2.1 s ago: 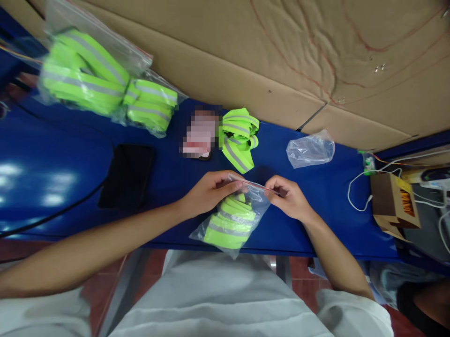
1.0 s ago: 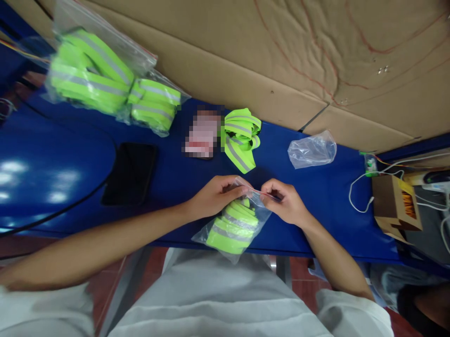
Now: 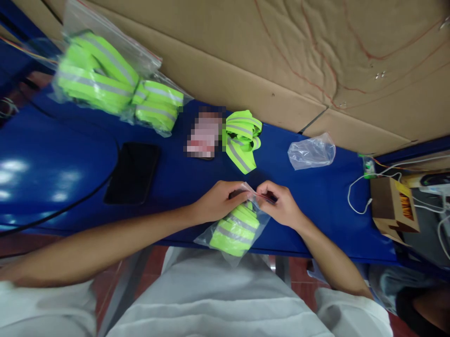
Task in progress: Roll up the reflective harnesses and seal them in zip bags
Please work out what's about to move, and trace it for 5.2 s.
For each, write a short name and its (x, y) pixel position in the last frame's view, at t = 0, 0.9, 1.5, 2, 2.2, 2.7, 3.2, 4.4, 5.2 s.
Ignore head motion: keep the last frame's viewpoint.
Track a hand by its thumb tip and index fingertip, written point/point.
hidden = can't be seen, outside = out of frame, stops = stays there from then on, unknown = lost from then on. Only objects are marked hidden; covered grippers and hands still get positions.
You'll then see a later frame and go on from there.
small zip bag with rolled reflective harness: (236, 227) (236, 230) (250, 211) (265, 191) (264, 175) (294, 145) stops
neon reflective harness with black buckle: (242, 139) (242, 139) (242, 139) (242, 139) (242, 139) (242, 139) (242, 139) (267, 156) (250, 174)
empty clear zip bag: (311, 153) (311, 153) (311, 153) (311, 153) (311, 153) (328, 152) (331, 154) stops
left hand: (253, 193)/(255, 198) (251, 192)/(251, 196) (251, 205)/(252, 172) (251, 206)/(249, 168) (249, 200)/(241, 151) (246, 197)/(250, 194) (243, 190)/(246, 192) (241, 182)/(243, 181) (250, 196)/(250, 173)
right hand: (256, 198)/(260, 199) (253, 198)/(255, 199) (277, 184)/(278, 186) (321, 180)/(275, 170) (280, 186)/(268, 173) (306, 160)/(310, 149) (309, 165)/(320, 158) (291, 164)/(282, 165) (263, 204)/(265, 206)

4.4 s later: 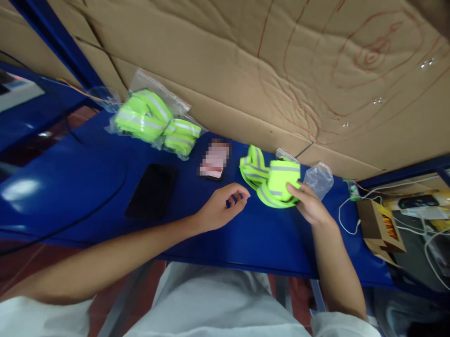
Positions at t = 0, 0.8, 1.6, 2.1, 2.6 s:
neon reflective harness with black buckle: (271, 179) (259, 192) (269, 212) (265, 210) (268, 207)
left hand: (247, 200)/(249, 199) (256, 211)/(255, 193) (241, 229)/(258, 203) (241, 223)/(259, 198) (247, 221)/(261, 199)
right hand: (288, 186)/(280, 187) (266, 220)/(268, 222) (296, 208)/(289, 208) (270, 224)/(264, 224) (259, 229)/(256, 208)

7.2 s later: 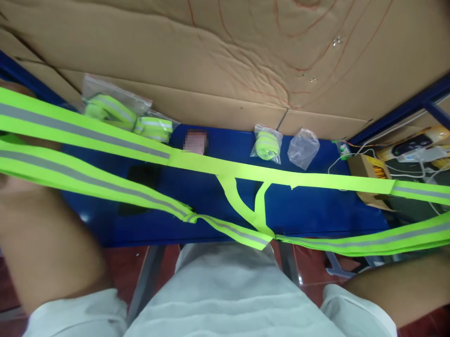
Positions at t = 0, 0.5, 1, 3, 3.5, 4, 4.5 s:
neon reflective harness with black buckle: hidden (237, 194) (229, 200) (230, 190) (235, 188) (240, 200) (243, 196)

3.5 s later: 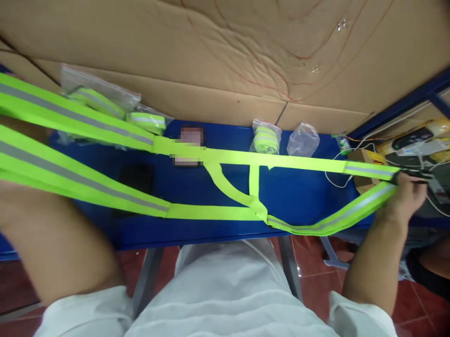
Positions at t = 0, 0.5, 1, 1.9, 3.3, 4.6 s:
neon reflective harness with black buckle: (233, 185) (240, 200) (242, 195) (243, 190) (234, 183) (232, 185)
right hand: (389, 169)/(386, 166) (373, 171)/(377, 151) (260, 177)/(250, 155) (256, 178)/(258, 150) (248, 176)/(242, 180) (249, 182)/(240, 168)

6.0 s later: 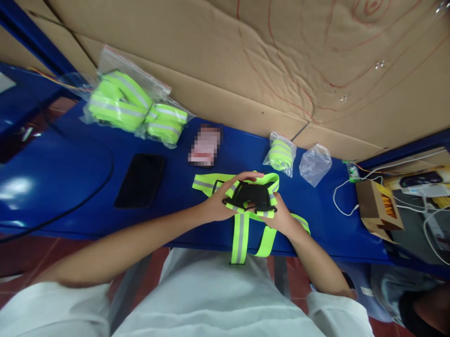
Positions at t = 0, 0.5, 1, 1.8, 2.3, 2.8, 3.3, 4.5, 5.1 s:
left hand: (261, 208)/(264, 179) (257, 194)/(249, 176) unknown
right hand: (246, 209)/(245, 202) (256, 195)/(266, 205) (250, 205)/(244, 197) (253, 160)/(258, 167) (256, 164)/(258, 167) (253, 174)/(247, 164) (242, 187)/(236, 169) (238, 193)/(233, 171) (254, 171)/(251, 167)

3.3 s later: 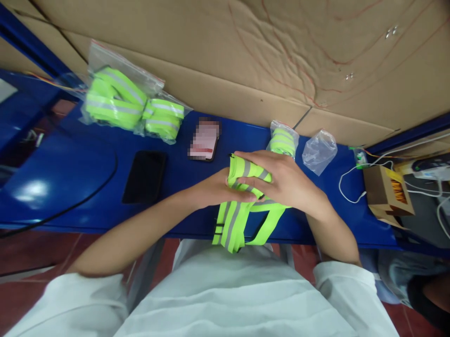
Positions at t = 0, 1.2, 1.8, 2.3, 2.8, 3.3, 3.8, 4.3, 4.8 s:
neon reflective harness with black buckle: (247, 189) (243, 193) (248, 187) (241, 191) (247, 180) (256, 171) (245, 175) (249, 174) (249, 164)
left hand: (261, 203)/(263, 190) (256, 205)/(262, 195) (261, 204)/(262, 183) (257, 196)/(259, 179) (260, 197)/(259, 184) (261, 196)/(259, 186) (255, 199)/(248, 190) (256, 199)/(259, 180) (262, 196)/(260, 180)
right hand: (241, 178)/(234, 161) (238, 185)/(232, 163) (252, 161)/(249, 157) (243, 181)/(234, 155) (241, 167)/(242, 154) (257, 141)/(253, 151) (237, 184)/(236, 156) (241, 164)/(240, 152) (247, 149)/(247, 133)

